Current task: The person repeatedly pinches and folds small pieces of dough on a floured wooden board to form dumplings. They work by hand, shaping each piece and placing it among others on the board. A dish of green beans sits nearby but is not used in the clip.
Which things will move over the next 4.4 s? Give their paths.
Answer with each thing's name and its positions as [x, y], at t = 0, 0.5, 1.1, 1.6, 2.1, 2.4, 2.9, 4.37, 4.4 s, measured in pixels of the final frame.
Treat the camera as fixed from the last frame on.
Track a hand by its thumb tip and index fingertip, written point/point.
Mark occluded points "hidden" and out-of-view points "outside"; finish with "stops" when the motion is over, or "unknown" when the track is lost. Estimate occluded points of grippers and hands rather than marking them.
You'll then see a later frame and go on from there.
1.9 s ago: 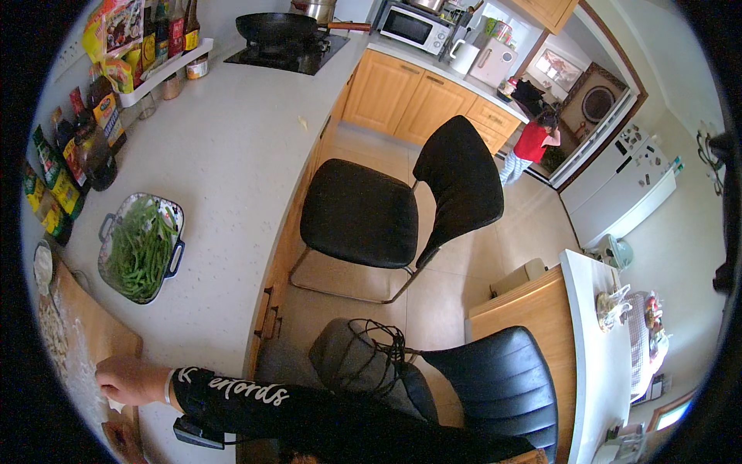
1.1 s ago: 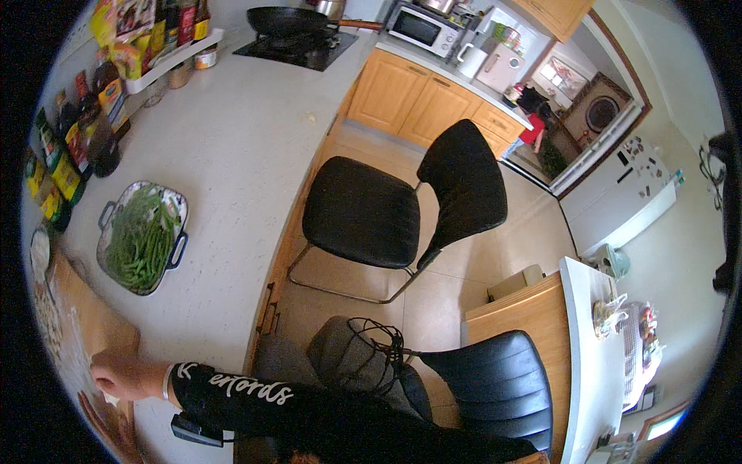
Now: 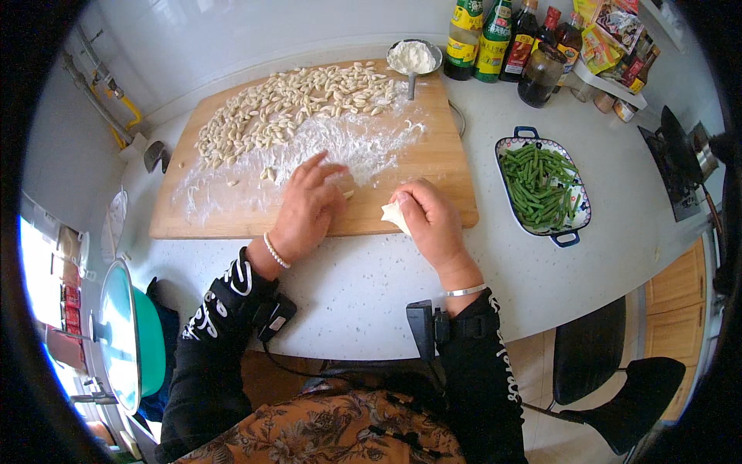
large lump of dough: [395, 215] [398, 216] [402, 216] [394, 219] [398, 222] [401, 224] [404, 225] stops
small dough piece: hidden hidden hidden hidden [350, 226] [353, 223] [351, 198] [339, 201] [339, 201]
left hand: [322, 201]/[336, 192] [360, 207]/[359, 195] [396, 225]/[382, 218] [329, 209]/[329, 217] [347, 232]/[351, 177] [347, 221]/[347, 161] [344, 192]/[345, 142] [332, 196]/[327, 197] [331, 196]/[327, 197]
right hand: [401, 196]/[399, 198] [405, 193]/[400, 193] [410, 192]/[404, 194] [408, 193]/[405, 194] [407, 197]/[404, 199] [411, 201]/[406, 203] [414, 201]/[408, 203] stops

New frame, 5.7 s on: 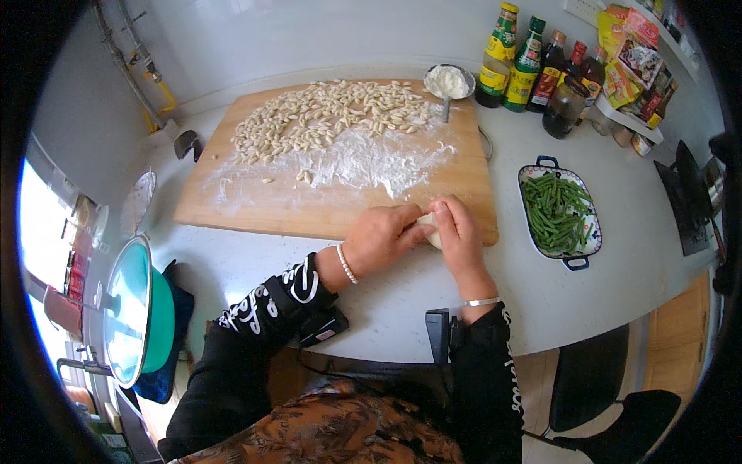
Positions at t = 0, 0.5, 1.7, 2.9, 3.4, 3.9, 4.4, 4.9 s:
small dough piece: hidden [401, 234] [382, 220] hidden hidden hidden hidden hidden
small dough piece: hidden hidden hidden hidden hidden hidden [362, 218] [379, 232]
left hand: [428, 231]/[421, 218] [394, 237]/[382, 237] [384, 214]/[381, 158] [416, 235]/[407, 219] [426, 242]/[407, 232] [386, 225]/[381, 230] [371, 222]/[364, 221] [376, 230]/[379, 176]

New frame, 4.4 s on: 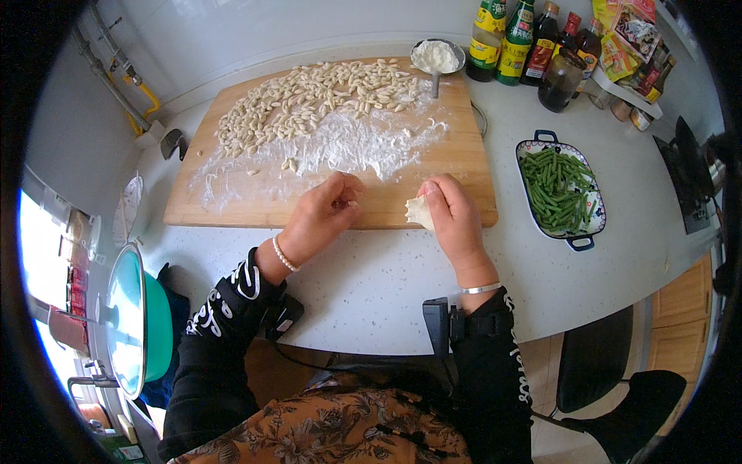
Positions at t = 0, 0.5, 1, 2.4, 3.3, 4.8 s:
large lump of dough: [420, 212] [419, 213] [418, 212] [419, 210] [446, 178] [449, 192]
small dough piece: [351, 204] [370, 218] [364, 195] hidden hidden hidden
left hand: [362, 208]/[353, 207] [368, 215]/[366, 158] [359, 188]/[358, 134] [387, 112]/[397, 94] [427, 202]/[415, 191] [366, 216]/[372, 174]
right hand: [429, 186]/[424, 188] [427, 187]/[423, 191] [428, 187]/[424, 190] [433, 181]/[425, 189] [451, 172]/[458, 157] [441, 180]/[463, 164]

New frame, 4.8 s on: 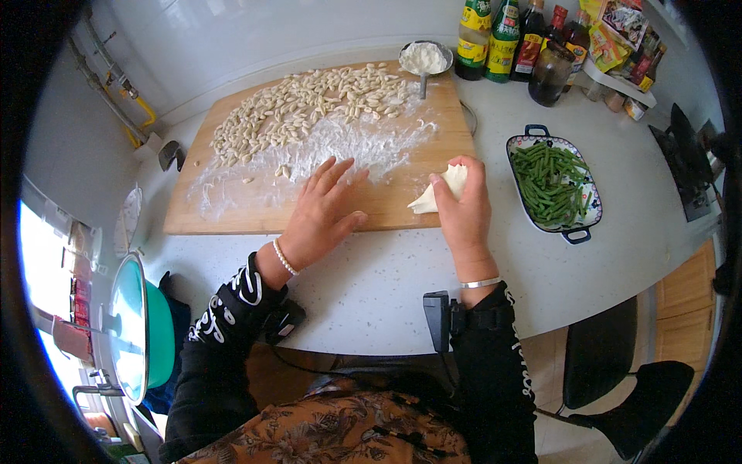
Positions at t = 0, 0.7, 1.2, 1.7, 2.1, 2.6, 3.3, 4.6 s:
small dough piece: [361, 218] [355, 195] [363, 169] hidden hidden hidden hidden hidden
left hand: [360, 219]/[363, 177] [347, 188]/[345, 136] [324, 190]/[342, 172] [391, 207]/[391, 187] [422, 212]/[409, 200] [365, 216]/[357, 213] [354, 201]/[348, 145] [369, 188]/[366, 177]

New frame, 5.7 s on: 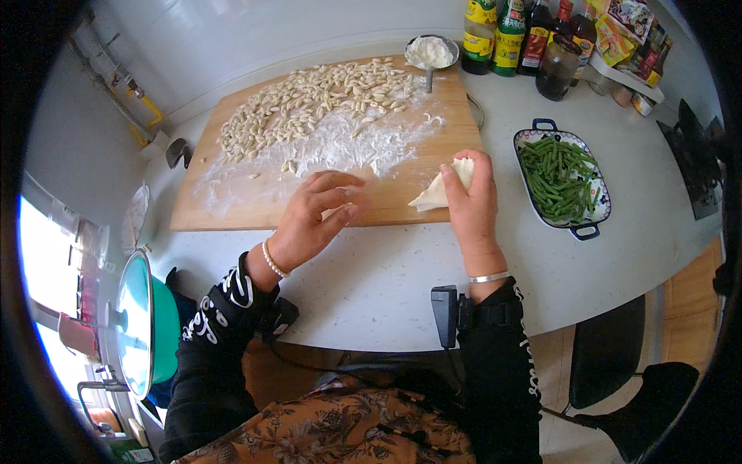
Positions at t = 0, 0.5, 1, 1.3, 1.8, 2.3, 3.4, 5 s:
small dough piece: [349, 208] [363, 207] [352, 182] [338, 174] hidden hidden hidden hidden
left hand: [354, 214]/[361, 204] [359, 206]/[354, 151] [348, 176]/[343, 128] [331, 168]/[331, 131] [321, 167]/[322, 138] [423, 208]/[417, 193] [347, 201]/[342, 199] [315, 177]/[329, 155]

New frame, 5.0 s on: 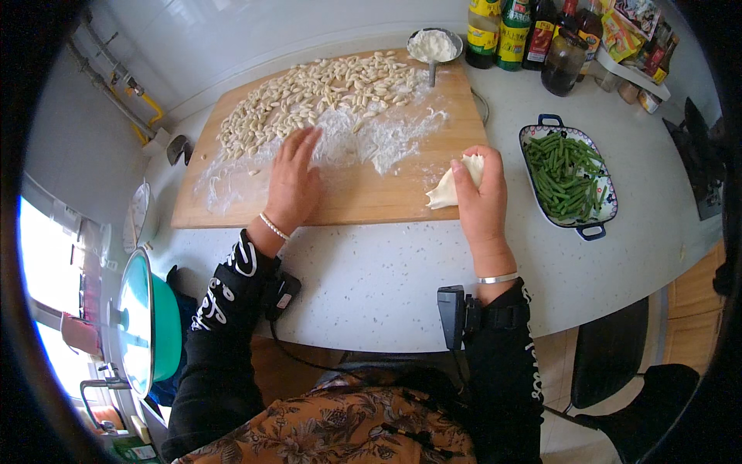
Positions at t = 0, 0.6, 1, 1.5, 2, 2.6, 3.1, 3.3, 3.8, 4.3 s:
large lump of dough: [454, 183] [453, 182] [451, 182] [468, 167] [452, 167] [428, 181] [443, 172] [447, 173] [449, 173] [454, 175]
small dough piece: hidden hidden hidden hidden hidden hidden [348, 187] [363, 201] [360, 189] [350, 166]
left hand: [315, 174]/[329, 151] [338, 140]/[350, 137] [356, 111]/[368, 111] [444, 189]/[432, 180] [433, 182]/[415, 176] [413, 176]/[400, 179] [354, 187]/[362, 180] [362, 205]/[359, 159] [360, 185]/[345, 131] [331, 175]/[338, 170]
right hand: [454, 164]/[468, 153] [451, 165]/[466, 154] [450, 164]/[464, 153] [478, 152]/[484, 144] [446, 164]/[475, 131] [421, 188]/[428, 160] [432, 176]/[446, 156] [428, 175]/[446, 159] [432, 175]/[448, 158] [434, 174]/[450, 160]

